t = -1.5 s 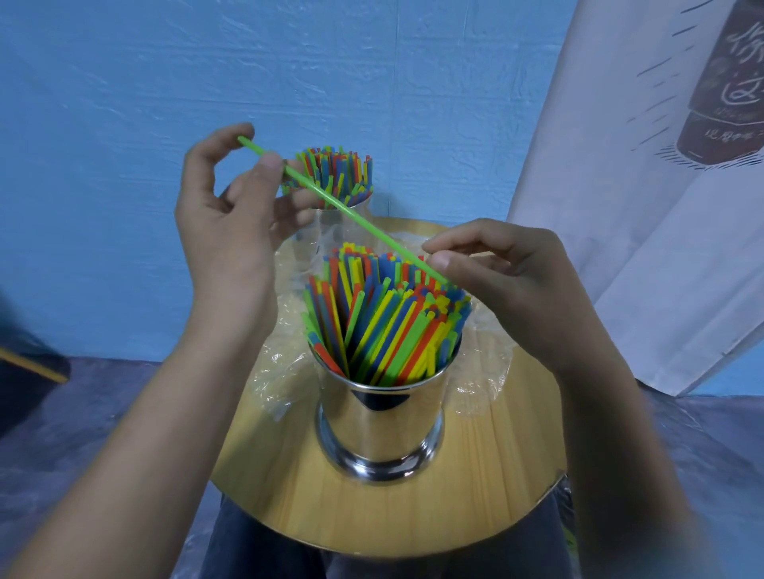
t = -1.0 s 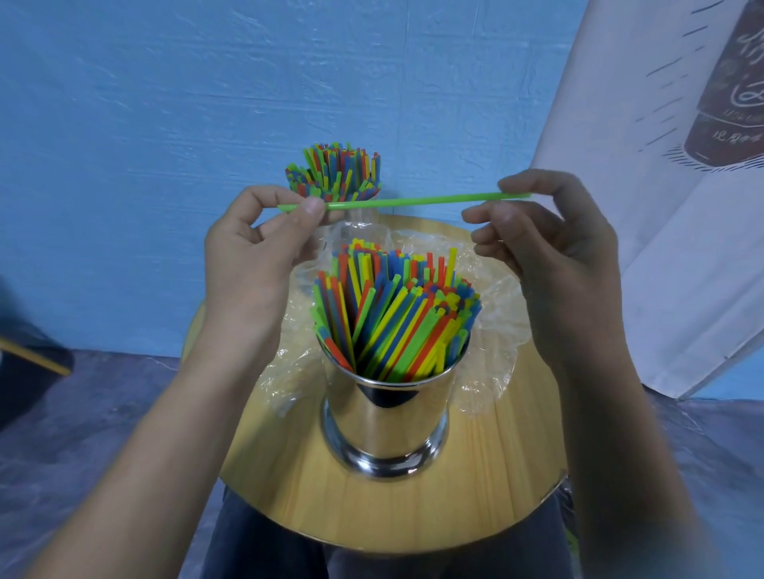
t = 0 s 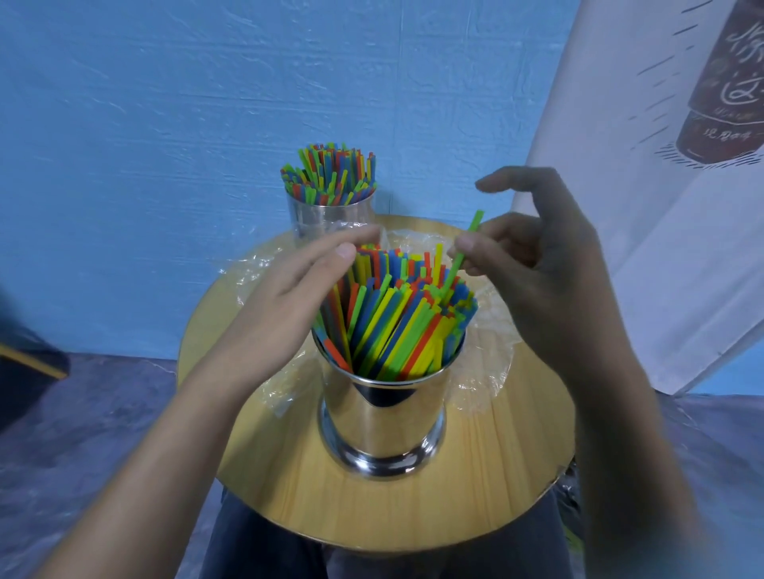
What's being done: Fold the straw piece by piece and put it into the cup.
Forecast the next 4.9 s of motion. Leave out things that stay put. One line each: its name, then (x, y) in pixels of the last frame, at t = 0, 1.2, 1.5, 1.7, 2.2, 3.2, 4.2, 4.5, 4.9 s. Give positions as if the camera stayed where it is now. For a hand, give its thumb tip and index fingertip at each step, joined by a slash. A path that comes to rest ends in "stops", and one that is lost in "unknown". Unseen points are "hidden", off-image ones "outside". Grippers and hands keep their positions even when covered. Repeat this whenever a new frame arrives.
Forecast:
bunch of colorful straws: (393, 313) (381, 316) (387, 312) (402, 301) (399, 314) (390, 314) (317, 285) (321, 285) (302, 262)
shiny steel cup: (383, 404) (383, 404) (383, 404) (383, 404) (383, 404) (392, 427) (338, 392) (340, 387) (331, 369)
clear plastic wrapper: (392, 310) (392, 310) (392, 310) (392, 310) (392, 310) (392, 310) (478, 306) (486, 307) (505, 317)
left hand: (349, 248)/(384, 235) (375, 373)/(392, 285) (397, 333)/(393, 286) (416, 290)/(408, 264) (384, 281)/(392, 239) (398, 417)/(312, 253) (318, 366)/(245, 243) (324, 365)/(251, 243) (312, 334)/(231, 222)
right hand: (459, 237)/(473, 204) (370, 378)/(388, 258) (369, 363)/(391, 291) (380, 338)/(402, 274) (419, 305)/(412, 245) (440, 341)/(413, 309) (448, 330)/(442, 333) (416, 332)/(410, 330) (466, 349)/(478, 366)

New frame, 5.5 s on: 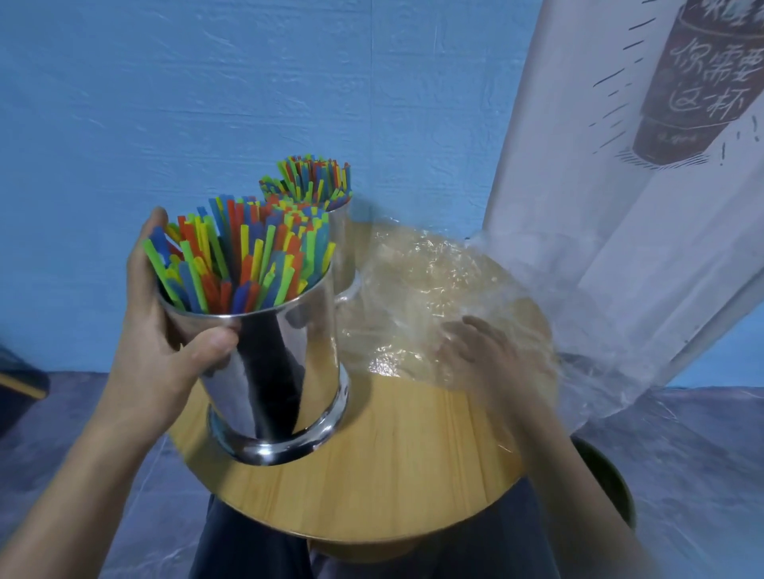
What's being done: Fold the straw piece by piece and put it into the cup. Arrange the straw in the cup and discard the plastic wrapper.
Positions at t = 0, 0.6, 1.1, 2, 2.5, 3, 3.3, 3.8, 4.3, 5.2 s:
bunch of colorful straws: (242, 254) (248, 215) (323, 187) (403, 147) (448, 74) (447, 147) (424, 181) (414, 187) stops
shiny steel cup: (265, 362) (278, 328) (340, 286) (392, 249) (429, 184) (435, 219) (417, 246) (410, 250) stops
clear plastic wrapper: (477, 322) (387, 418) (386, 414) (408, 379) (408, 379) (408, 379) (408, 379) (394, 388) (382, 392) (365, 405)
left hand: (247, 326)/(177, 218) (237, 268)/(172, 186) (322, 241)/(255, 165) (395, 255)/(341, 167) (422, 210)/(370, 123) (433, 231)/(391, 181) (419, 262)/(372, 221) (402, 321)/(364, 264) (391, 332)/(389, 307) (340, 287)/(340, 275)
right hand: (436, 347)/(443, 328) (412, 355)/(407, 351) (414, 336)/(409, 296) (405, 273)/(443, 200) (429, 220)/(464, 178) (436, 240)/(464, 188) (417, 257)/(444, 218) (406, 267)/(431, 244) (398, 259)/(428, 239) (416, 279)/(438, 258)

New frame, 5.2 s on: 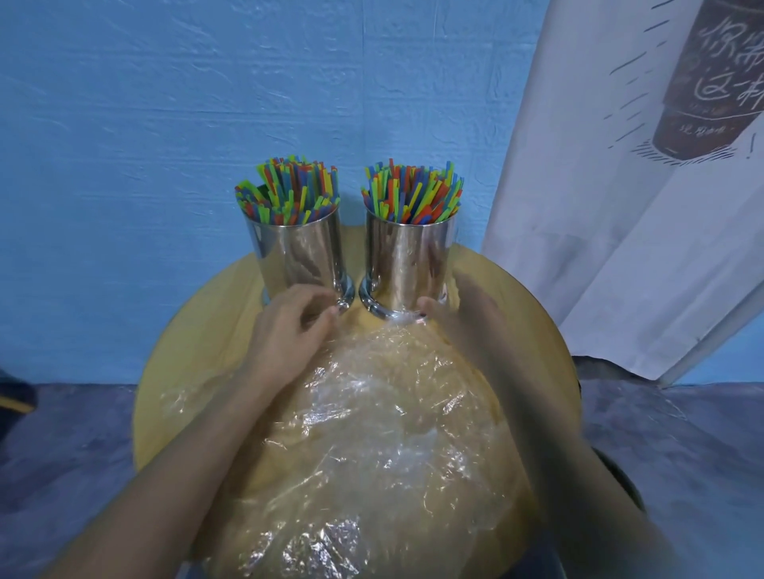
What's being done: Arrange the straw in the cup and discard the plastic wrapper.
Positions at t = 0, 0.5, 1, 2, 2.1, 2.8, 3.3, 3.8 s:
clear plastic wrapper: (364, 442) (359, 454) (411, 450) (676, 502) (677, 504) (605, 490) (579, 487) (561, 499)
left hand: (334, 308)/(333, 294) (341, 443)/(332, 379) (427, 435)/(403, 382) (702, 553)/(727, 472) (673, 547)/(712, 480) (606, 492)/(608, 484) (585, 476)/(585, 475) (574, 488)/(572, 486)
right hand: (418, 298)/(442, 272) (414, 403)/(429, 364) (464, 413)/(445, 371) (713, 534)/(719, 510) (717, 536)/(720, 514) (633, 511)/(640, 493) (601, 499)/(607, 487) (584, 498)/(586, 485)

